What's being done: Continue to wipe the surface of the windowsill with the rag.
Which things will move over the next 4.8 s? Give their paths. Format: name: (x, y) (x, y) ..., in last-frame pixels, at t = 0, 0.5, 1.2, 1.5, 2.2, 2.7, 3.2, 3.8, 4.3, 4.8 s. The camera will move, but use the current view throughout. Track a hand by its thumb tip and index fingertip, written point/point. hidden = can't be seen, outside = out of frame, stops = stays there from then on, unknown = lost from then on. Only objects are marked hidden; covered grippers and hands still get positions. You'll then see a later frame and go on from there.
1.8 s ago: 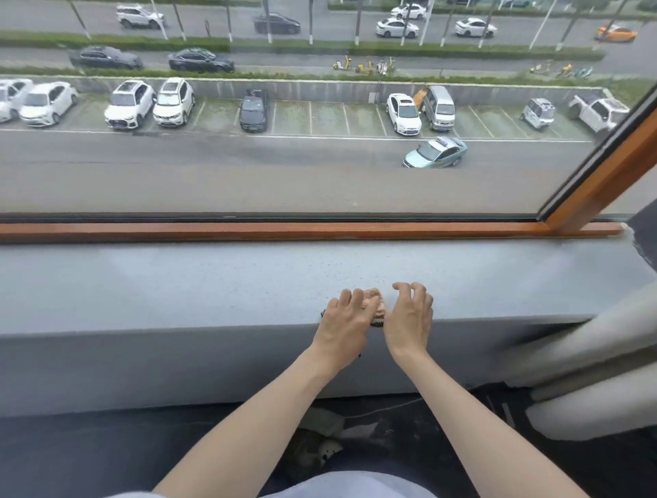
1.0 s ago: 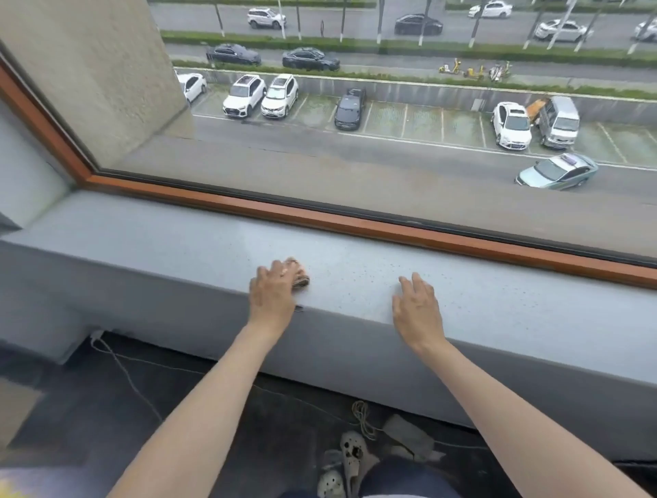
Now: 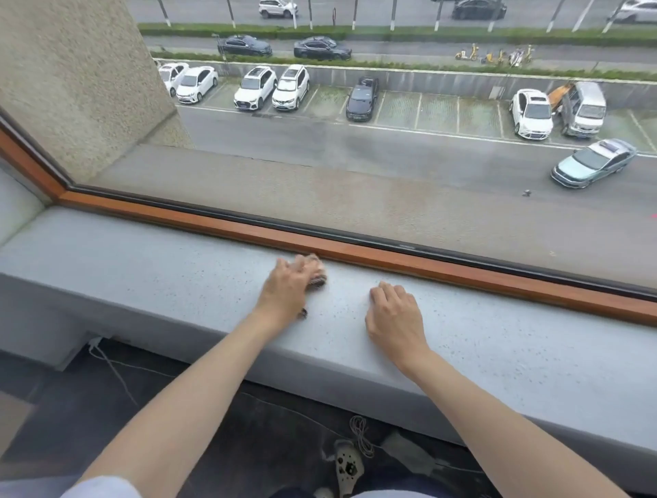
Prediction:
peach rag with checkered trim: (314, 274) (330, 271) (258, 247) (148, 220) (176, 222) (72, 188) (50, 204) (31, 252) (13, 238) (39, 221)
left hand: (289, 281)/(313, 257) (310, 279)/(329, 261) (230, 259)/(246, 247) (128, 229)/(140, 219) (152, 228)/(169, 223) (54, 197)/(72, 183) (45, 223)/(39, 196) outside/(28, 245) outside/(9, 229) (26, 233)/(30, 213)
right hand: (376, 316)/(377, 309) (388, 311)/(379, 303) (299, 293)/(307, 279) (233, 275)/(247, 266) (226, 261)/(225, 239) (141, 232)/(138, 221) (149, 241)/(142, 238) (93, 258)/(132, 223) (88, 261)/(127, 226) (132, 259)/(155, 243)

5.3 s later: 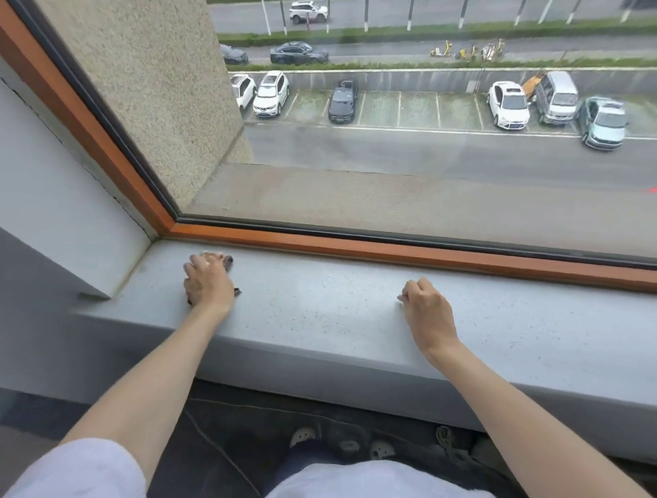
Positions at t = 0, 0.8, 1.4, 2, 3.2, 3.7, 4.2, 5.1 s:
peach rag with checkered trim: (221, 264) (432, 276) (390, 316) (214, 302) (379, 334) (604, 365) (552, 349) outside
left hand: (215, 275)/(207, 261) (416, 283)/(433, 262) (353, 347)/(383, 325) (188, 333)/(219, 297) (387, 356)/(369, 326) (596, 403)/(586, 349) (543, 379)/(534, 340) outside
right hand: (406, 303)/(411, 310) (478, 307)/(481, 298) (411, 327)/(436, 302) (369, 340)/(394, 316) (553, 411)/(554, 372) outside outside outside

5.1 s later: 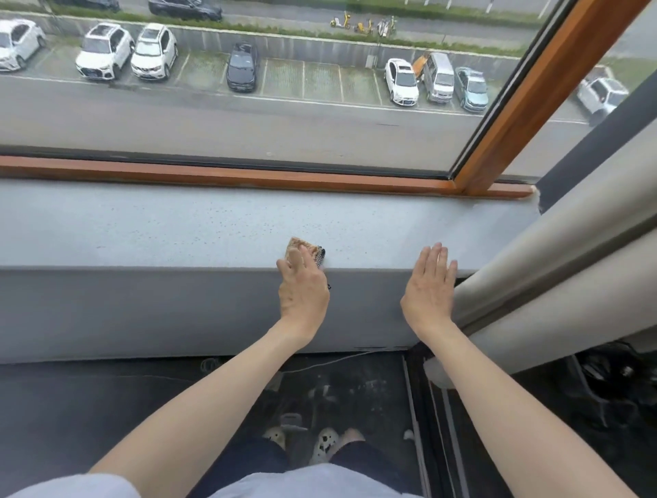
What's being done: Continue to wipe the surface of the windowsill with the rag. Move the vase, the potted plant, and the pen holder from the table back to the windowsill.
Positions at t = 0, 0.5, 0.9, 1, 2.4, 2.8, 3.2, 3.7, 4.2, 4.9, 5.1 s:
peach rag with checkered trim: (307, 253) (410, 253) (529, 265) (541, 268) (387, 362) outside outside hidden hidden hidden hidden
beige curtain: (575, 272) outside outside outside (627, 268) (627, 268) hidden hidden hidden hidden hidden
left hand: (313, 271)/(295, 248) (403, 283)/(398, 248) (522, 288)/(525, 261) (536, 293)/(540, 265) (381, 365)/(388, 352) outside outside unknown
right hand: (420, 283)/(435, 246) (537, 318)/(538, 305) (596, 334)/(586, 328) (602, 342)/(592, 334) (412, 347)/(399, 327) outside outside unknown

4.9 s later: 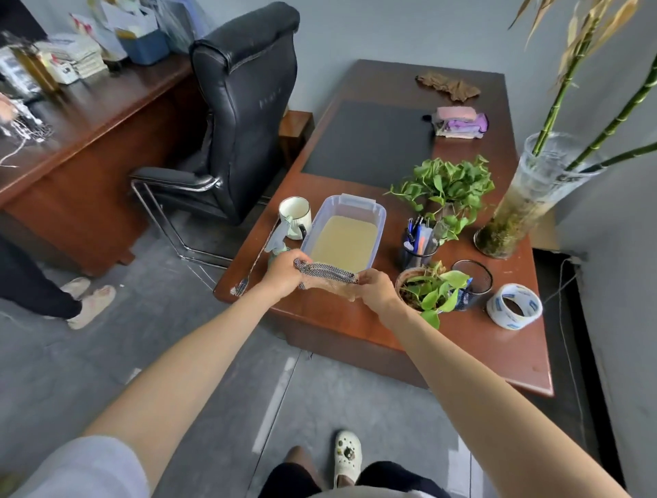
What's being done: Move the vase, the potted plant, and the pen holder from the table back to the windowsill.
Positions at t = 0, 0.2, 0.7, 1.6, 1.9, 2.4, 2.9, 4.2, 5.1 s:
peach rag with checkered trim: (328, 279) (330, 266) (329, 273) (334, 274) (335, 273) (334, 272) (334, 273) hidden hidden
left hand: (304, 277)/(310, 263) (305, 265)/(312, 254) (302, 263)/(310, 255) (298, 274)/(316, 257) (295, 273)/(316, 258) (290, 273)/(317, 257) (305, 259)/(318, 249) (495, 221)/(505, 192) (586, 177)/(537, 137)
right hand: (346, 288)/(352, 282) (344, 277)/(354, 272) (349, 280)/(355, 274) (351, 286)/(356, 291) (355, 287)/(358, 290) (357, 286)/(360, 288) (371, 270)/(369, 275) (588, 241)/(601, 239) (577, 165)/(589, 167)

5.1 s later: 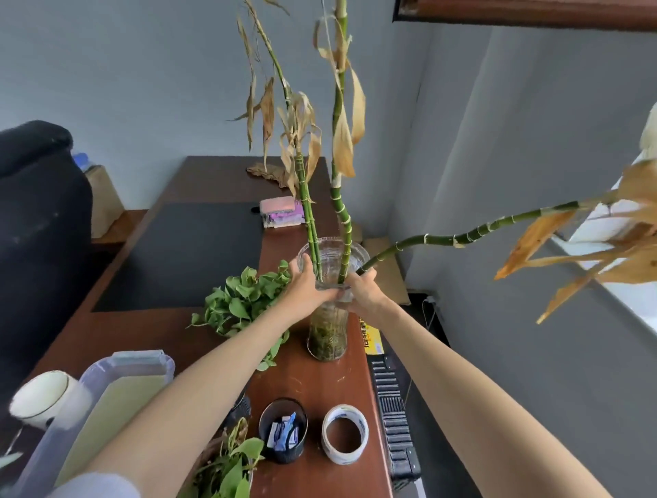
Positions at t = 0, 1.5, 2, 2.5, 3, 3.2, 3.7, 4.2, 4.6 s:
glass vase with bamboo stalks: (331, 300) (311, 230) (293, 216) (293, 207) (292, 200) (292, 198) (291, 194) stops
left hand: (349, 289)/(304, 250) (322, 212)/(285, 187) (301, 195)/(269, 173) (299, 186)/(269, 166) (298, 180)/(269, 160) (298, 178)/(270, 158) (296, 173)/(268, 155) stops
right hand: (341, 276)/(360, 269) (318, 208)/(321, 197) (300, 191)/(311, 190) (298, 182)/(308, 181) (297, 177)/(306, 175) (298, 174)/(306, 173) (295, 170)/(303, 168) (294, 168)/(303, 167) (294, 164)/(303, 166)

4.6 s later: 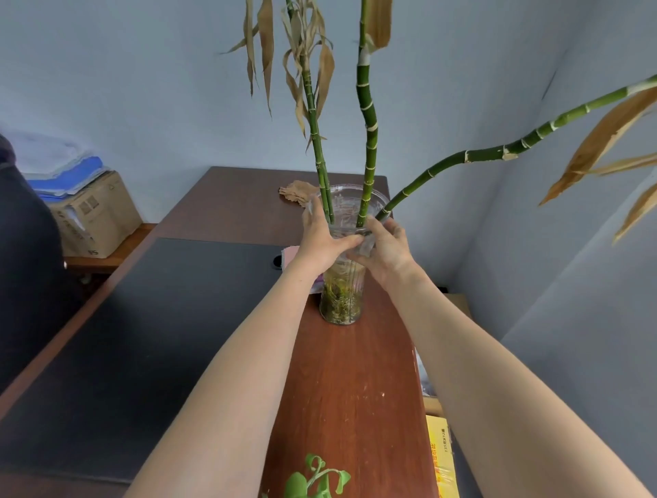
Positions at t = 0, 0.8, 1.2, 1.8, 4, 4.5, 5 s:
bushy green potted plant: (313, 480) (313, 480) (313, 480) (259, 497) (348, 352) stops
left hand: (364, 234)/(312, 191) (265, 446)/(261, 466) outside outside (303, 356)/(307, 351) (277, 408)/(271, 399) outside
right hand: (362, 220)/(377, 220) outside outside outside unknown

